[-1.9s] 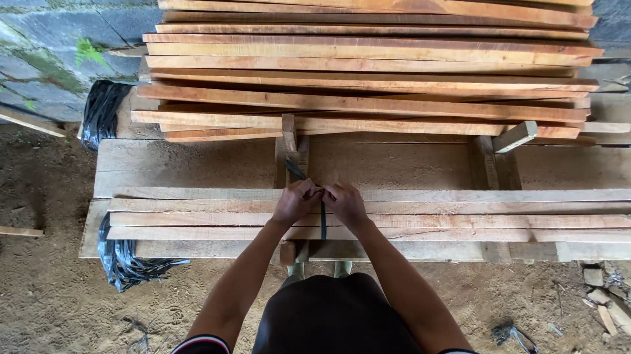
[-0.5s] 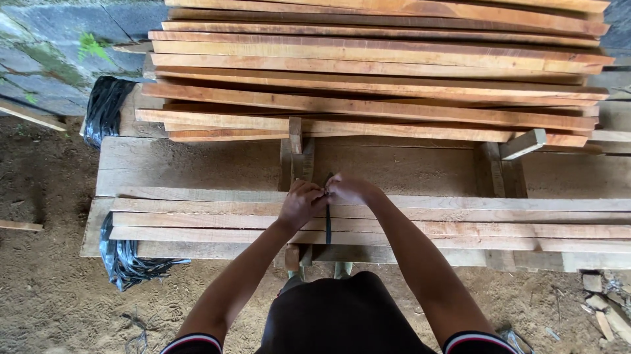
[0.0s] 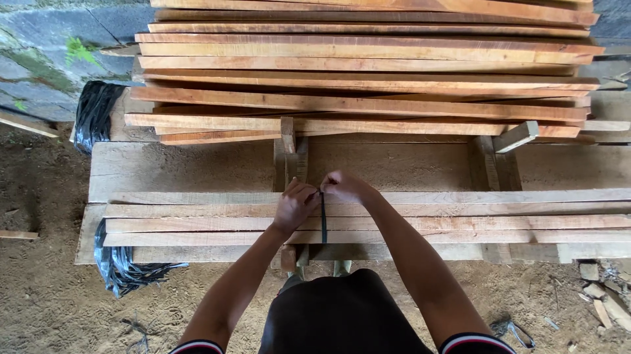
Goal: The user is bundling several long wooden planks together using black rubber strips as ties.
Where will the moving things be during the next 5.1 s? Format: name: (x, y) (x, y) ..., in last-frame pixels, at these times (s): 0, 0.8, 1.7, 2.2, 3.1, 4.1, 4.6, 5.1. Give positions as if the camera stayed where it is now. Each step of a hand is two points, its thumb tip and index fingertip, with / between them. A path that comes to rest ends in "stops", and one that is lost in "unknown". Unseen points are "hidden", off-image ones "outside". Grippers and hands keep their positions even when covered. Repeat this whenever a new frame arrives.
bundle of long pale wooden planks: (390, 217) (390, 217) (392, 216) (395, 218) (392, 217) (406, 210) stops
black rubber strip: (322, 205) (322, 203) (325, 203) (329, 203) (339, 205) stops
left hand: (317, 194)/(316, 193) (316, 191)/(315, 196) (317, 188)/(314, 203) (292, 197)/(295, 186) (255, 204)/(244, 189) (207, 252)/(213, 226) (179, 249)/(178, 230) (134, 232)/(115, 230)
right hand: (324, 193)/(324, 192) (328, 184)/(332, 182) (327, 166)/(329, 168) (338, 169)/(344, 173) (343, 195)/(347, 195) (241, 238)/(256, 204) (217, 246)/(239, 206) (225, 242)/(244, 204)

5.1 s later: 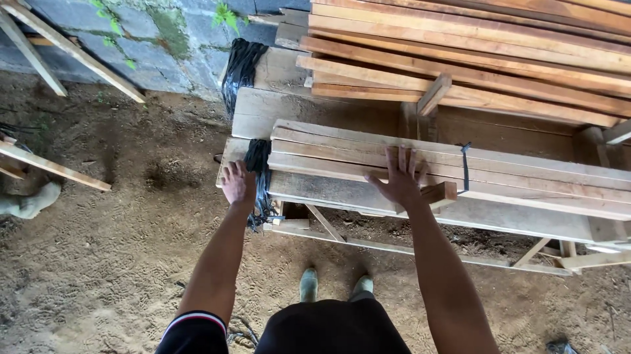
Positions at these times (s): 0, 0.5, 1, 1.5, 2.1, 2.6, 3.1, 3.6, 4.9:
bundle of long pale wooden planks: (515, 178) (515, 178) (515, 178) (515, 178) (515, 178) (515, 178) (515, 178) (528, 181) (577, 171)
black rubber strip: hidden (241, 158) (265, 134) (415, 185) (528, 212) (584, 178) (614, 164) (599, 156) (596, 170)
left hand: (255, 172)/(242, 167) (242, 156)/(242, 157) (261, 142)/(262, 151) (424, 187)/(417, 187) (541, 211)/(539, 210) (602, 182)/(601, 183) (605, 161)/(597, 156) (573, 197)/(572, 165) (552, 242)/(566, 232)
right hand: (369, 176)/(388, 145) (367, 175)/(387, 147) (368, 177)/(388, 149) (418, 213)/(414, 194) (583, 237)/(580, 230) (610, 201)/(611, 193) outside (601, 154)/(600, 155) (585, 163)/(576, 161)

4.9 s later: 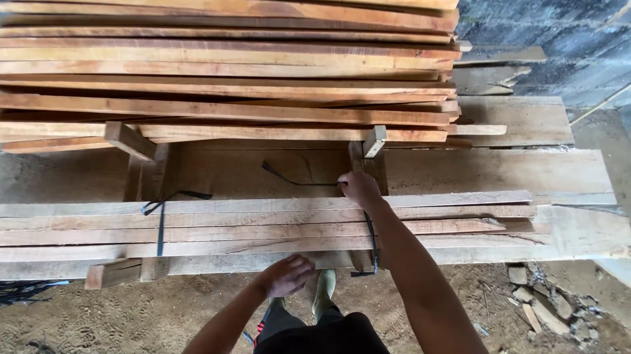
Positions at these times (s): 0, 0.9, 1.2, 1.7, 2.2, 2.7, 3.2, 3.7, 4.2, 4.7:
black rubber strip: (357, 192) (355, 206) (365, 210) (357, 211) (360, 227) (363, 214) (348, 204) (336, 199) stops
left hand: (305, 280)/(315, 269) (338, 242)/(338, 236) (345, 257)/(350, 248) (341, 258)/(352, 245) (338, 252)/(343, 248) (345, 249)/(348, 244) (345, 215)/(347, 212) (336, 187)/(333, 193) (344, 187)/(336, 190) (342, 193)/(335, 193)
right hand: (342, 186)/(341, 183) (333, 186)/(333, 183) (340, 183)/(339, 181) (357, 215)/(355, 211) (376, 256)/(365, 247) (360, 209)/(357, 206) (344, 181)/(344, 178) (341, 175)/(337, 172) (346, 177)/(347, 177) (346, 185)/(342, 191)

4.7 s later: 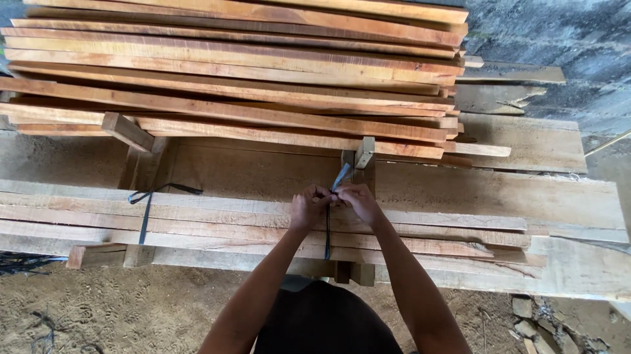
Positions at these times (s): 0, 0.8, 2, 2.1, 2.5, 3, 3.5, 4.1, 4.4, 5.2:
left hand: (333, 198)/(327, 198) (333, 196)/(320, 196) (336, 197)/(315, 189) (336, 197)/(315, 192) (332, 193)/(320, 193) (326, 190)/(319, 191) (318, 188)/(310, 191) (332, 191)/(318, 194) (336, 199)/(324, 195) (329, 200)/(319, 197)
right hand: (337, 191)/(333, 196) (333, 186)/(333, 192) (332, 190)/(334, 188) (330, 191)/(333, 189) (342, 177)/(338, 183) (343, 184)/(340, 178) (355, 179)/(357, 178) (336, 190)/(334, 185) (337, 184)/(337, 181) (340, 200)/(334, 197)

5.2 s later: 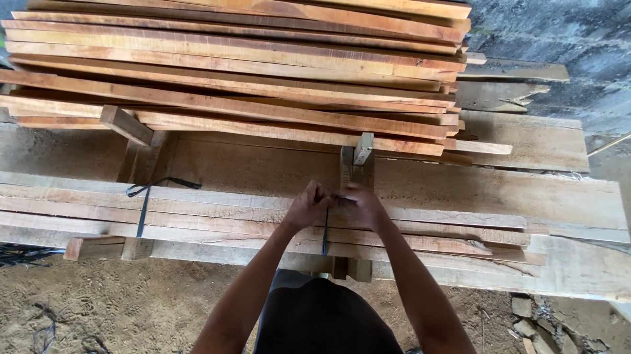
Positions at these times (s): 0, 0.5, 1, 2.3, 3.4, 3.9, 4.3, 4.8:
black rubber strip: (328, 209) (332, 209) (331, 207) (338, 199) (332, 208) (328, 216) (330, 211) (329, 218)
left hand: (329, 200)/(319, 197) (329, 197)/(330, 216) (332, 191)/(335, 199) (331, 183)/(331, 190) (324, 212)/(333, 220) (323, 215)/(332, 221) (321, 194)/(327, 211) (321, 218)/(328, 226)
right hand: (340, 200)/(335, 197) (342, 197)/(333, 192) (342, 199)/(339, 194) (346, 176)/(346, 179) (335, 162)/(336, 176) (314, 178)/(318, 186) (319, 171)/(324, 183) (325, 162)/(327, 180)

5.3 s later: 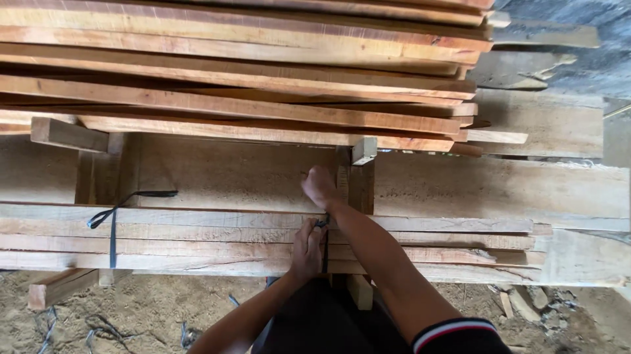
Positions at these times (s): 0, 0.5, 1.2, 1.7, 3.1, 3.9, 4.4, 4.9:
bundle of long pale wooden planks: (200, 241) (202, 257) (205, 247) (206, 248) (203, 248) (201, 247) (209, 244) (202, 247)
left hand: (314, 226)/(323, 236) (322, 221)/(326, 231) (323, 228)/(331, 234) (323, 224)/(329, 233) (314, 209)/(322, 224) (314, 227)/(321, 235) (322, 221)/(326, 232) (319, 190)/(323, 204)
right hand: (303, 182)/(309, 186) (314, 165)/(318, 181) (304, 177)/(311, 186) (306, 172)/(313, 182) (308, 167)/(315, 179) (299, 173)/(306, 183) (314, 167)/(318, 178) (355, 197)/(358, 211)

